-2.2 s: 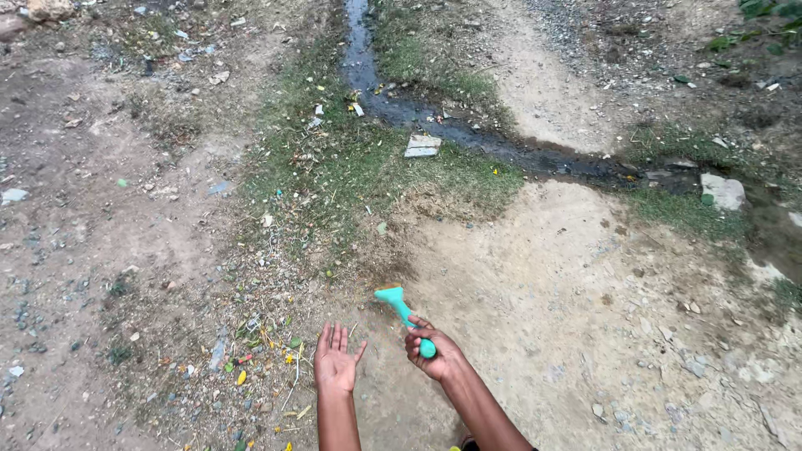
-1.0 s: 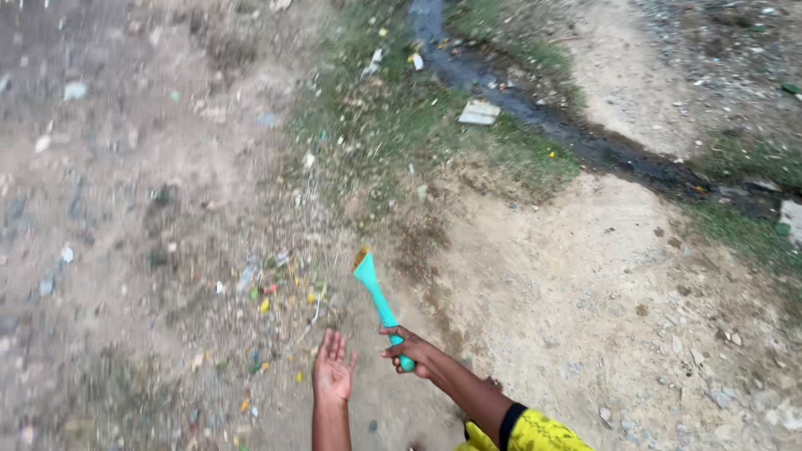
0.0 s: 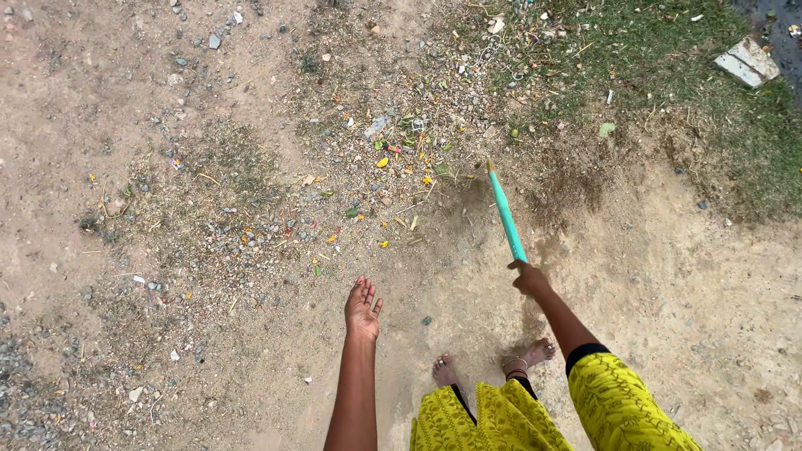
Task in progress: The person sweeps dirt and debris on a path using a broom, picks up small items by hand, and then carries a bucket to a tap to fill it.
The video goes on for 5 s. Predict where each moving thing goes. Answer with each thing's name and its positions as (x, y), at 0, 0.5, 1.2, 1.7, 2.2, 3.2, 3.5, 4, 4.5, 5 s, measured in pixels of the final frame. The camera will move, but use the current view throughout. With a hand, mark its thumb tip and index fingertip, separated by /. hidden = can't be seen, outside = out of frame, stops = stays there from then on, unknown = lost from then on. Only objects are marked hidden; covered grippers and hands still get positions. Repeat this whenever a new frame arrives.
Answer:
turquoise broom with tan bristles: (505, 215) (413, 298) (388, 260) (415, 241) (399, 225) (381, 212) (369, 213) (429, 172) (454, 154) (444, 204)
left hand: (360, 279)/(361, 273) (364, 273)/(365, 267) (327, 281)/(330, 277) (321, 280)/(323, 275) (335, 269)/(334, 265) (354, 215)/(356, 214) (326, 195)/(328, 194) (326, 184)/(330, 185) (326, 167)/(329, 166) (337, 165)/(339, 166)
right hand: (508, 283)/(505, 263) (450, 337)/(438, 322) (423, 323)/(414, 305) (447, 288)/(442, 269) (420, 290)/(419, 278) (402, 272)/(399, 261) (398, 263)/(394, 253) (413, 241)/(417, 230) (436, 217)/(436, 211) (459, 260)/(456, 253)

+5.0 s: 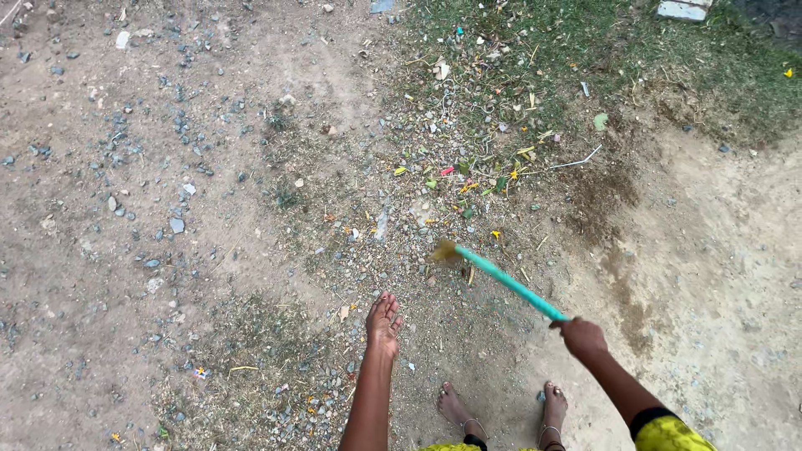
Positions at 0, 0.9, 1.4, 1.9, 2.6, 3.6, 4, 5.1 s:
turquoise broom with tan bristles: (504, 278) (557, 236) (451, 294) (514, 192) (491, 199) (461, 119) (450, 110) (529, 80)
left hand: (388, 297)/(386, 293) (388, 274)/(388, 269) (391, 258)/(392, 255) (400, 241)/(401, 236) (419, 215)/(422, 211) (455, 159)/(452, 154) (454, 151)/(461, 155) (484, 173)/(482, 164)
right hand: (552, 331)/(542, 322) (573, 305)/(573, 304) (500, 323)/(489, 322) (516, 267)/(511, 255) (518, 262)/(507, 255) (434, 189)/(440, 175) (431, 189)/(437, 172) (454, 187)/(488, 173)

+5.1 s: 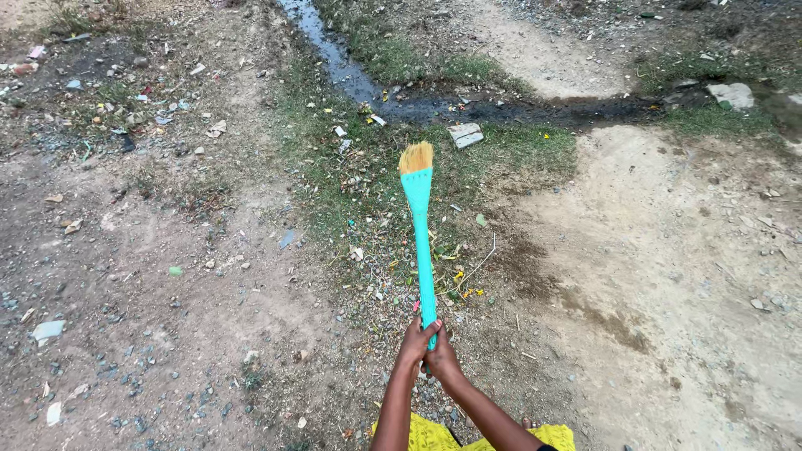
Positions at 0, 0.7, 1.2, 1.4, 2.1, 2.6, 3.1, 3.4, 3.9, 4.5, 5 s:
turquoise broom with tan bristles: (422, 244) (386, 260) (376, 264) (370, 265) (359, 253) (348, 254) (346, 253) (338, 241) (340, 233) (363, 246) (456, 224)
left hand: (437, 323)/(431, 317) (431, 318)/(424, 314) (424, 312)/(422, 306) (418, 310)/(418, 310) (414, 305)/(411, 304) (407, 307)/(399, 307) (406, 310)/(394, 308) (403, 307)/(393, 307) (407, 306)/(395, 307) (414, 309)/(402, 301) (324, 283)/(333, 279)
right hand: (423, 348)/(440, 320) (419, 352)/(434, 319) (420, 346)/(426, 319) (417, 347)/(421, 314) (410, 341)/(417, 306) (408, 350)/(408, 315) (405, 353)/(407, 317) (399, 348)/(403, 313) (398, 348)/(406, 313) (405, 349)/(415, 307) (445, 299)/(470, 265)

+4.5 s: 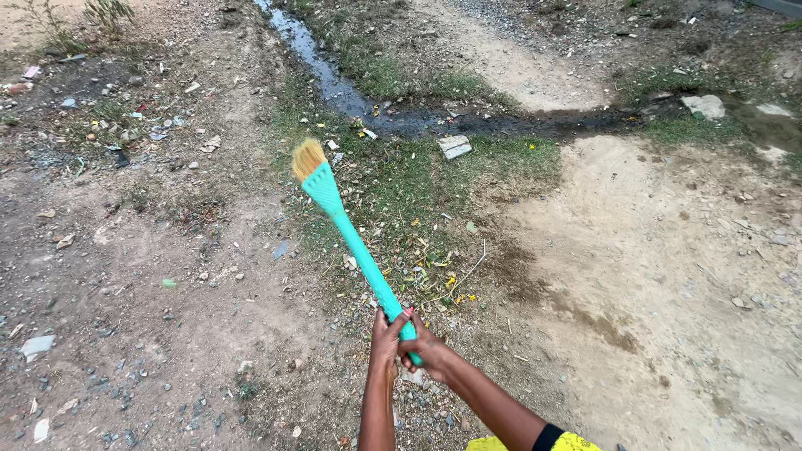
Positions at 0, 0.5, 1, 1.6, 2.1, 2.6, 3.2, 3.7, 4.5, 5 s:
turquoise broom with tan bristles: (358, 251) (448, 229) (423, 266) (449, 271) (477, 259) (500, 279) (528, 278) (453, 268) (466, 306) (456, 274)
left hand: (408, 311)/(397, 305) (320, 287)/(329, 284) (400, 260)/(396, 247) (370, 270)/(377, 266) (426, 246)/(427, 243) (428, 236)/(429, 235) (414, 259)/(413, 259) (405, 269)/(406, 271) (400, 271)/(402, 271) (410, 259)/(410, 257)
right hand: (399, 351)/(409, 311) (438, 300)/(462, 269) (435, 328)/(449, 300) (452, 330)/(472, 304) (469, 308)/(490, 291) (486, 298)/(492, 295) (513, 309)/(529, 299) (483, 318)/(485, 296) (461, 339)/(473, 321) (453, 310)/(464, 300)

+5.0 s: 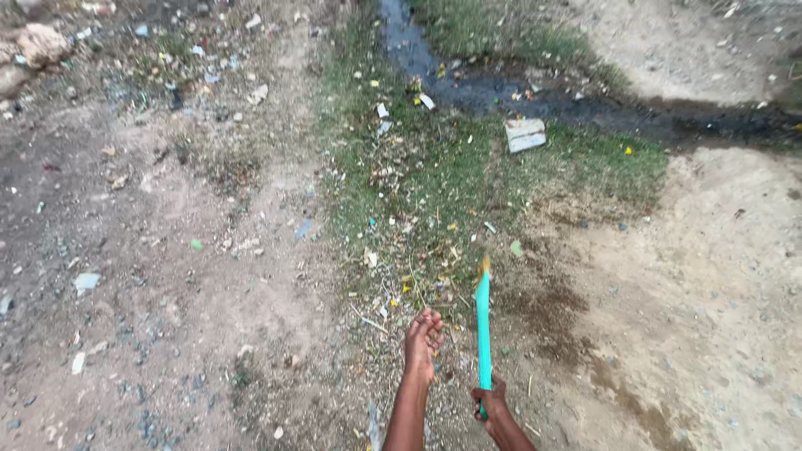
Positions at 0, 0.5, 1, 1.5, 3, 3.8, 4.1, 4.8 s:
turquoise broom with tan bristles: (484, 336) (473, 315) (492, 265) (486, 250) (423, 182) (472, 180) (507, 224) (481, 182)
left hand: (428, 318)/(429, 310) (500, 340)/(494, 322) (506, 342)/(503, 328) (508, 333)/(477, 293) (451, 272)/(431, 236) (447, 277)/(432, 247) (430, 263)/(417, 244) (518, 286)/(489, 240)
right hand: (470, 385)/(487, 370) (465, 337)/(457, 341) (482, 320)/(467, 331) (494, 314)/(491, 302) (445, 277)/(455, 231) (456, 273)/(496, 222) (490, 268)/(496, 246) (503, 272)/(515, 229)

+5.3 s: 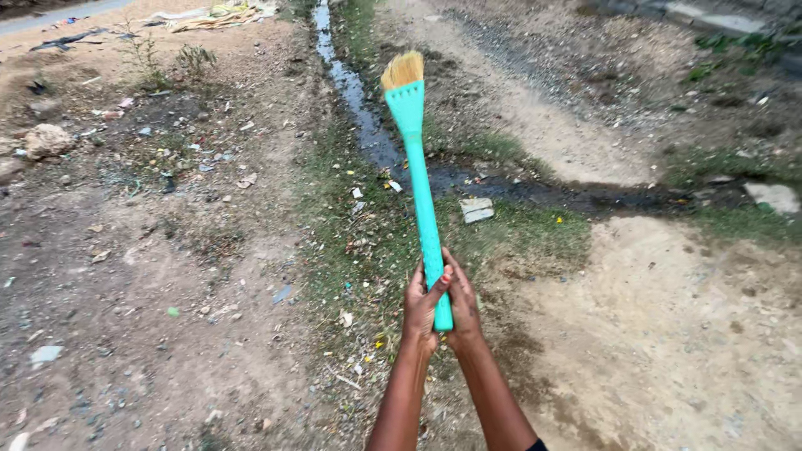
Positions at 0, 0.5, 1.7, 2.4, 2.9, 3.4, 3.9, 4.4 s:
turquoise broom with tan bristles: (422, 194) (422, 194) (443, 270) (453, 180) (447, 205) (452, 228) (455, 242) (455, 250)
left hand: (448, 276)/(434, 253) (455, 279)/(428, 252) (462, 314)/(443, 283) (483, 313)/(447, 272) (480, 325)/(459, 295) (478, 329)/(464, 306) (479, 331)/(467, 314) (479, 331)/(467, 317)
right hand: (448, 272)/(442, 254) (447, 271)/(441, 255) (437, 305)/(439, 282) (444, 302)/(466, 258) (451, 313)/(465, 278) (452, 308)/(466, 282) (452, 312)/(464, 287) (458, 306)/(461, 289)

